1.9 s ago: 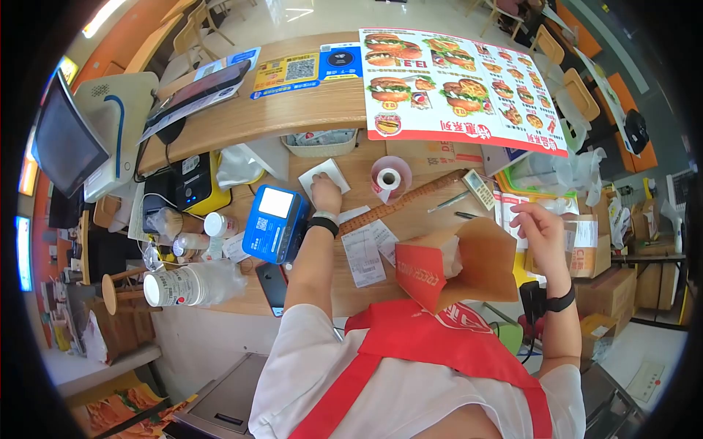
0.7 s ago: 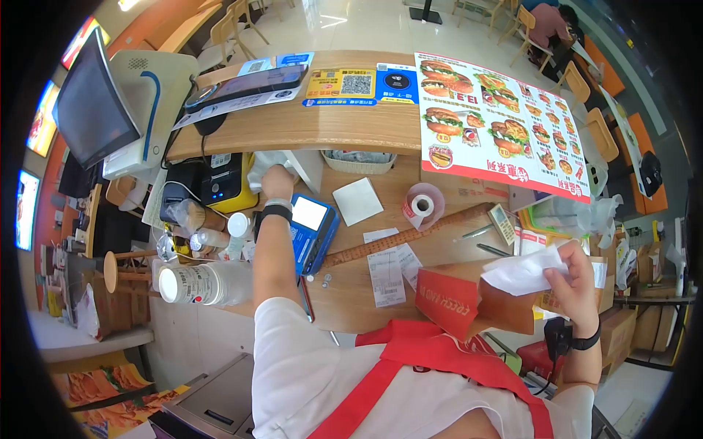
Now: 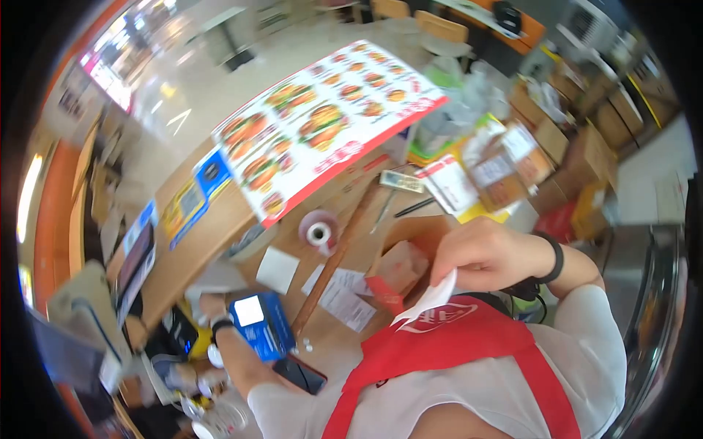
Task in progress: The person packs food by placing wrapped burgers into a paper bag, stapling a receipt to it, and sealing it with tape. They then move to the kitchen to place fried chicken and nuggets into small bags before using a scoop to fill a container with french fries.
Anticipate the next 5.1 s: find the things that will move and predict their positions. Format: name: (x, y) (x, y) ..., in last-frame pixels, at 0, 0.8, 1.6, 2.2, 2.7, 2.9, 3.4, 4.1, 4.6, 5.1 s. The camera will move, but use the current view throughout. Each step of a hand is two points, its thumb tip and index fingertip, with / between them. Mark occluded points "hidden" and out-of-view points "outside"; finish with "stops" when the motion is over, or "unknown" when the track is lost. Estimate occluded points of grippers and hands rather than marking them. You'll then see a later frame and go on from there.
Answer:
brown and red paper bag: (406, 266) (406, 266) (406, 266) (406, 266) (406, 266) (406, 266) (422, 268) (423, 300) (416, 289) (415, 294)
white paper napkin: (428, 301) (424, 326) (575, 214) hidden hidden hidden hidden hidden hidden hidden
clear plastic glove: (209, 288) (308, 323) (322, 279) (200, 315) (206, 295) (202, 300) (206, 304) stops
clear plastic glove: hidden (326, 320) (531, 207) hidden hidden hidden hidden hidden hidden hidden
left hand: (218, 289)/(215, 289) (262, 372)/(256, 361) (238, 330)/(236, 312) (182, 349)/(186, 348) (179, 305)/(182, 302) (201, 300)/(209, 294) (406, 313)/(378, 287) (408, 323)/(406, 306) (398, 312)/(396, 310) (395, 307)/(390, 296)
right hand: (450, 274)/(442, 278) (444, 310)/(437, 299) (512, 190)/(502, 140) (400, 289)/(395, 289) (395, 295)/(380, 287) (400, 285)/(390, 275) (458, 278)/(439, 246) (451, 300)/(444, 288) (443, 279)/(438, 284) (416, 310)/(413, 301)

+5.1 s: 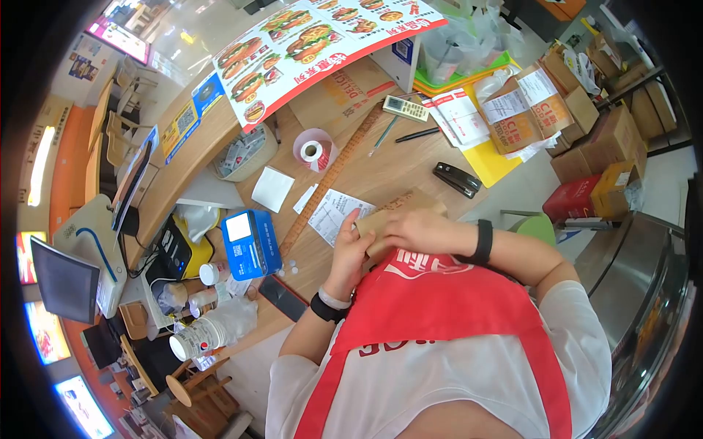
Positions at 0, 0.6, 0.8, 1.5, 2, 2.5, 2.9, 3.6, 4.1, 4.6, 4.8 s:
brown and red paper bag: (398, 217) (397, 223) (403, 217) (391, 186) (393, 182) (419, 176) (423, 179) (434, 173) (431, 185) stops
long printed receipt: (328, 221) (328, 221) (328, 221) (319, 213) (404, 196) (404, 202) (406, 202) (416, 220) (414, 205) (424, 219) (424, 218)
black stapler: (456, 180) (456, 180) (456, 180) (456, 180) (456, 180) (456, 180) (459, 148) (381, 167) (442, 128) (472, 130) (465, 144)
left hand: (372, 227)/(371, 216) (378, 255)/(374, 254) (385, 245)/(379, 244) (331, 229)/(328, 222) (409, 232)/(411, 221) (379, 185)/(371, 184) (380, 186)/(373, 187) (387, 196)/(385, 196) (388, 196)/(383, 196) (427, 177)/(422, 173) (430, 169)/(425, 169)
right hand: (392, 231)/(391, 221) (453, 206)/(453, 204) (437, 203)/(440, 200) (397, 170)/(401, 166) (409, 174)/(409, 162) (448, 162)/(456, 155) (461, 165)/(465, 156) (384, 194)/(390, 161) (433, 139)/(433, 130) (469, 138)/(463, 129) (457, 159)/(454, 143)

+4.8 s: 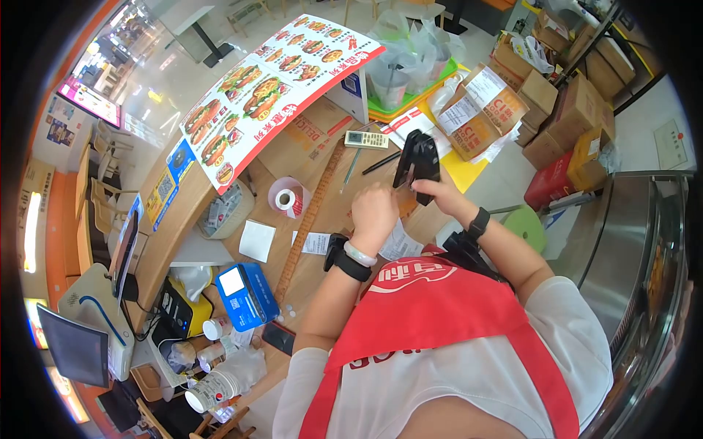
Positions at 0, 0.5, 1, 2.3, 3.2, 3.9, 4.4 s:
brown and red paper bag: (404, 209) (404, 204) (390, 219) (390, 196) (365, 212) (357, 222) (357, 222)
long printed receipt: (399, 241) (396, 230) (390, 242) (395, 225) (383, 225) stops
black stapler: (418, 165) (426, 152) (443, 188) (428, 168) stops
left hand: (394, 194)/(389, 196) (382, 208)/(376, 206) (375, 233)/(373, 234) (370, 208)/(366, 209) (296, 239)/(292, 235) (305, 208)/(302, 197) (304, 215)/(302, 207)
right hand: (415, 180)/(411, 165) (418, 163)/(420, 150) (443, 193)/(447, 190) (471, 212)/(471, 211) (379, 213)/(376, 206) (322, 192)/(322, 187) (309, 206)/(313, 198)

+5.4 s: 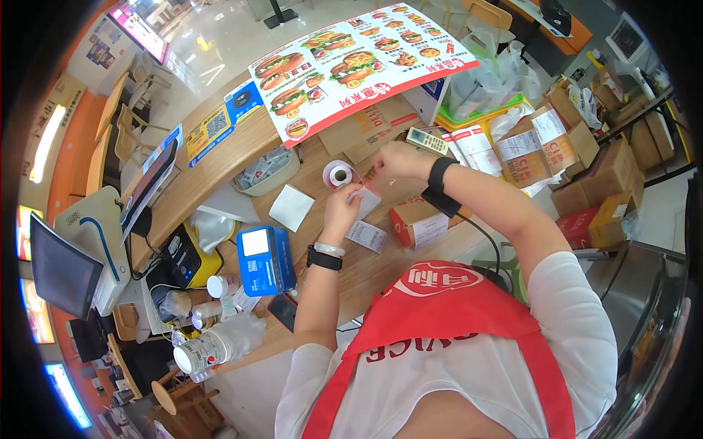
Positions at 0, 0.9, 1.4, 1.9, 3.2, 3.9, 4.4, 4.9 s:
brown and red paper bag: (421, 221) (421, 221) (434, 236) (435, 234) (460, 192) stops
strip of red sealing tape: (368, 176) (425, 149) (440, 235) (438, 238) hidden hidden hidden hidden
left hand: (362, 194)/(359, 187) (389, 208)/(383, 181) (432, 275)/(438, 264) (437, 277)/(437, 270) unknown
right hand: (378, 174)/(380, 171) (439, 141)/(439, 140) (458, 252)/(454, 246) (444, 255)/(434, 233) (524, 189)/(520, 189) (511, 196)/(507, 196) (434, 283)/(433, 278) (374, 369)/(368, 361)

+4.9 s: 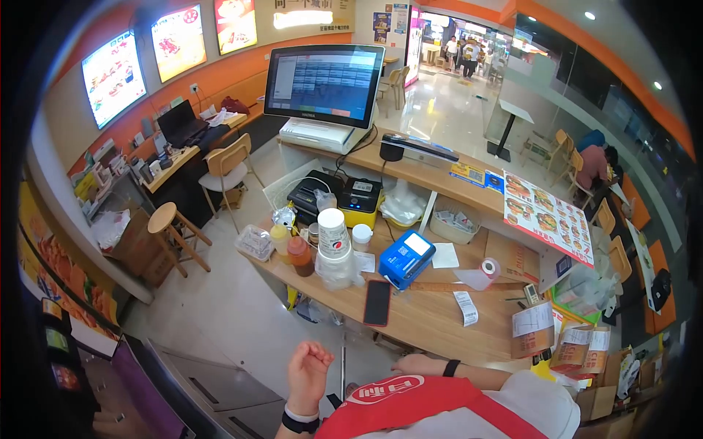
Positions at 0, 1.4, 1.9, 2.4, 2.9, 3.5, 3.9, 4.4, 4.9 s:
yellow printed curtain panel: hidden (59, 252) (59, 252) (59, 252) (59, 252) (59, 252) (59, 252) (59, 252) (39, 253)
left hand: (304, 345)/(312, 354) (234, 307)/(238, 313) (191, 284)/(193, 289) (186, 229)/(188, 233) (144, 225)/(145, 227) (112, 227)/(113, 228) (94, 240)/(95, 239) (65, 263)/(67, 261) (47, 305)/(48, 302)
right hand: (398, 378)/(395, 373) (363, 361)/(365, 361) (311, 355)/(316, 352) (275, 316)/(278, 316) (216, 275)/(223, 280) (170, 233)/(179, 235) (146, 231)/(152, 234) (74, 255)/(75, 260) (46, 276)/(45, 275)

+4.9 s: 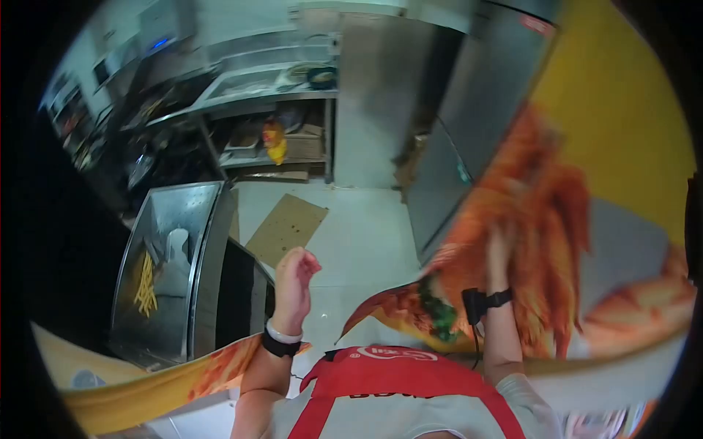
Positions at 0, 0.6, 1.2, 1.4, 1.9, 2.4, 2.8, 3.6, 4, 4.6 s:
yellow printed curtain panel: (555, 219) (449, 169) (277, 122) (277, 122) hidden hidden hidden hidden hidden hidden
left hand: (298, 253)/(308, 261) (231, 156)/(237, 157) (206, 134)/(213, 132) (202, 127)/(209, 125) (150, 164)/(154, 160) (93, 174)/(96, 171) (51, 197)/(51, 199) (32, 226)/(32, 233) unknown
right hand: (489, 225)/(500, 215) (365, 130)/(364, 132) (263, 100)/(262, 102) (224, 117)/(222, 120) (192, 156)/(193, 157) (167, 155)/(167, 154) (78, 188)/(79, 189) unknown

